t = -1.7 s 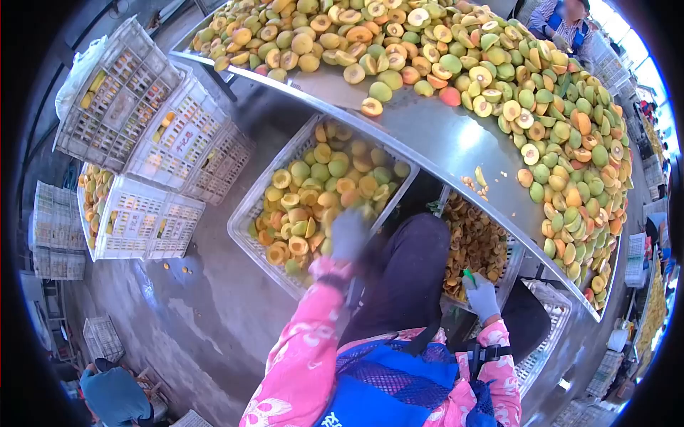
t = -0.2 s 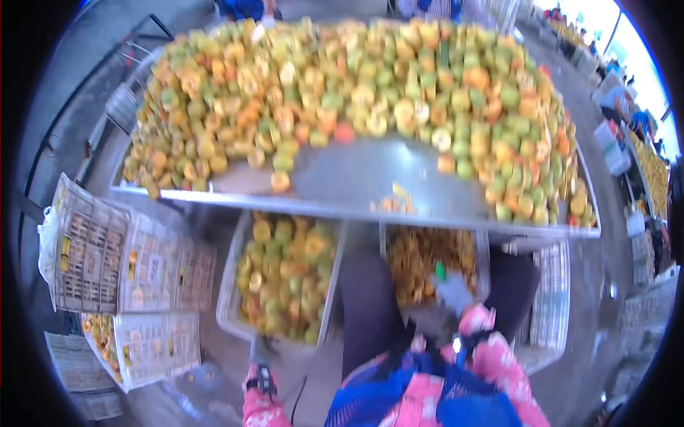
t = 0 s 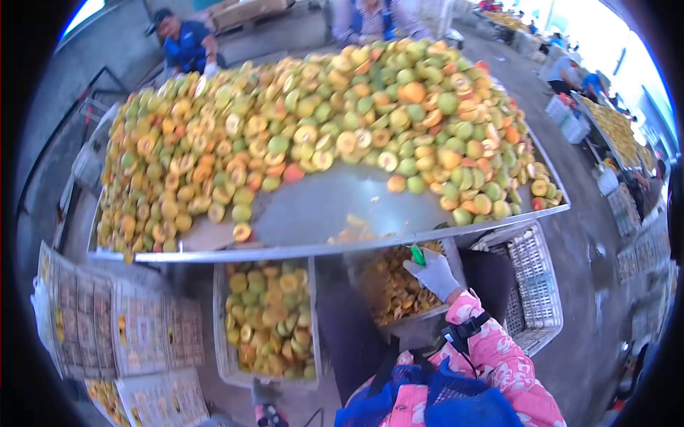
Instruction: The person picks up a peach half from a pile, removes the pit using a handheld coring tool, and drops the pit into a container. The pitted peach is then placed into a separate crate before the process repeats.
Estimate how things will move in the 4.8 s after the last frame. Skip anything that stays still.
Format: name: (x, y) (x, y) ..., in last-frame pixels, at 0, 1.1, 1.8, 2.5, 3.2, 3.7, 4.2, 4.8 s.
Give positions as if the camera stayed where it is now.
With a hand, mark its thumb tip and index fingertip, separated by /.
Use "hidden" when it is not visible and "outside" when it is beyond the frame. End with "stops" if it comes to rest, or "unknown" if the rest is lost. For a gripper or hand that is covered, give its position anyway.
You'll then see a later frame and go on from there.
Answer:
green-handled coring tool: (417, 255) (513, 194) (505, 195) (484, 171) (435, 289) (445, 308) (441, 299) (416, 280)
yellow peach half: hidden hidden hidden (405, 218) (432, 276) (431, 276) (431, 272) hidden
left hand: (252, 375)/(264, 373) (371, 125)/(356, 112) (366, 181)/(352, 171) (385, 206)/(401, 203) (423, 264)/(426, 258) (426, 259)/(433, 263) (423, 253)/(438, 261) (347, 212)/(333, 198)
right hand: (409, 262)/(414, 256) (505, 189)/(504, 188) (496, 190)/(496, 186) (477, 173)/(480, 167) (436, 291)/(423, 302) (445, 290)/(440, 322) (439, 284)/(442, 318) (419, 280)/(412, 286)

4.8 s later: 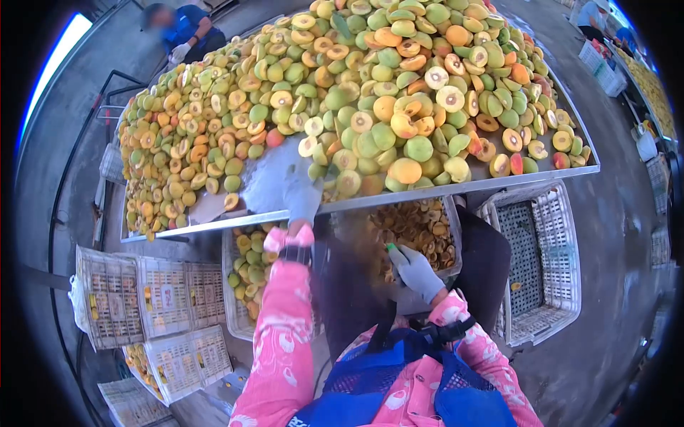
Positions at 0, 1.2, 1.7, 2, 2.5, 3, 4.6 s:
green-handled coring tool: (390, 248) (359, 267) (372, 268) (391, 249) (399, 237) (350, 261) (420, 253)
green-skinned peach half: (316, 171) (352, 252) (365, 242) hidden hidden hidden hidden
green-skinned peach half: (320, 155) (320, 155) (320, 155) (320, 155) (326, 186) (339, 245) (406, 245)
left hand: (317, 174)/(301, 161) (331, 235)/(357, 218) (361, 230)/(377, 228) (253, 246)/(249, 242) (315, 158)/(305, 146) (313, 223)/(342, 218) (406, 241)/(406, 237)
right hand: (390, 249)/(388, 254) (365, 260)/(361, 293) (378, 248)/(369, 285) (394, 234)/(384, 264) (400, 231)/(393, 255) (346, 261)/(344, 265) (424, 248)/(421, 271)

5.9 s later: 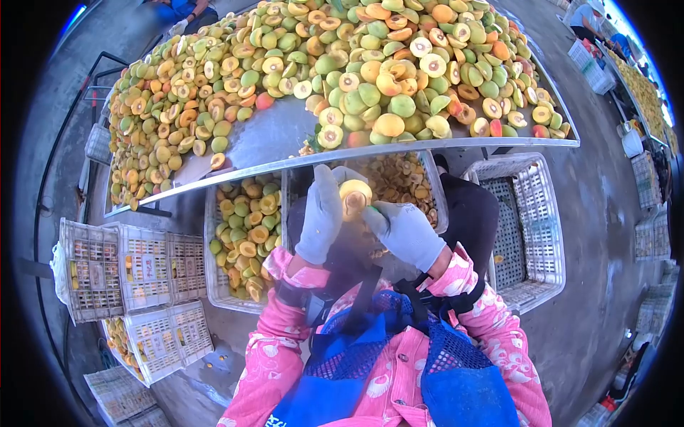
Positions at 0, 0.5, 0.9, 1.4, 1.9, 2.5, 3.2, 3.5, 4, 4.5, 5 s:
green-handled coring tool: (370, 212) (359, 213) (358, 200) (357, 207) (365, 200) (366, 215) (384, 189) (373, 175) (357, 189) (365, 215) (378, 216)
green-skinned peach half: (355, 195) (350, 197) (349, 178) (349, 175) (354, 169) (362, 184) hidden hidden hidden hidden hidden
pale yellow peach half: (330, 137) (330, 137) (330, 137) (330, 137) (330, 137) (330, 137) (330, 137) (334, 136) (348, 169) (365, 182) (381, 180)
left hand: (323, 164)/(362, 186) (347, 174)/(353, 175) (346, 174)/(344, 155) (345, 167)/(347, 158) (331, 139)/(360, 140) (347, 159)/(378, 173) (318, 137)/(298, 126) (344, 135)/(325, 129) (334, 151)/(349, 145) (357, 153)/(374, 162) (374, 160)/(389, 167)
right hand: (367, 212)/(373, 215) (359, 202)/(364, 232) (362, 191)/(359, 230) (354, 192)/(351, 231) (363, 181)/(363, 229) (370, 194)/(371, 243) (380, 191)/(389, 193) (374, 183)/(373, 187) (359, 189)/(351, 207) (371, 194)/(359, 233) (384, 191)/(376, 232)

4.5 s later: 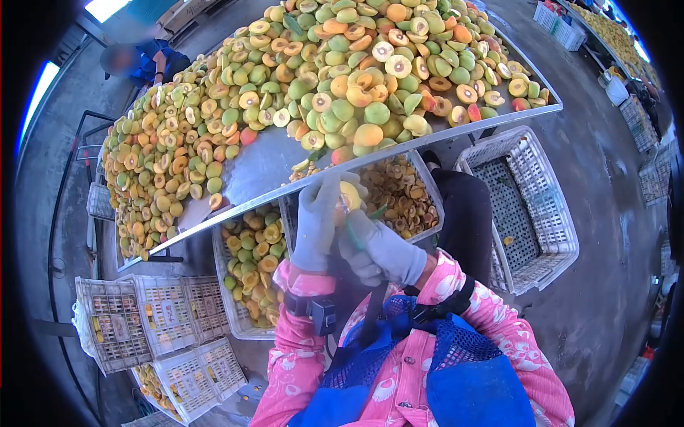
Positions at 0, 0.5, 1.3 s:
green-handled coring tool: (354, 228) (366, 228) (372, 201)
pale yellow peach half: (347, 197) (363, 193) hidden
left hand: (333, 173)/(352, 176) (352, 175)/(369, 179) (267, 190)/(257, 186)
right hand: (356, 208)/(351, 247) (368, 203)/(365, 243) (367, 205)/(377, 203)

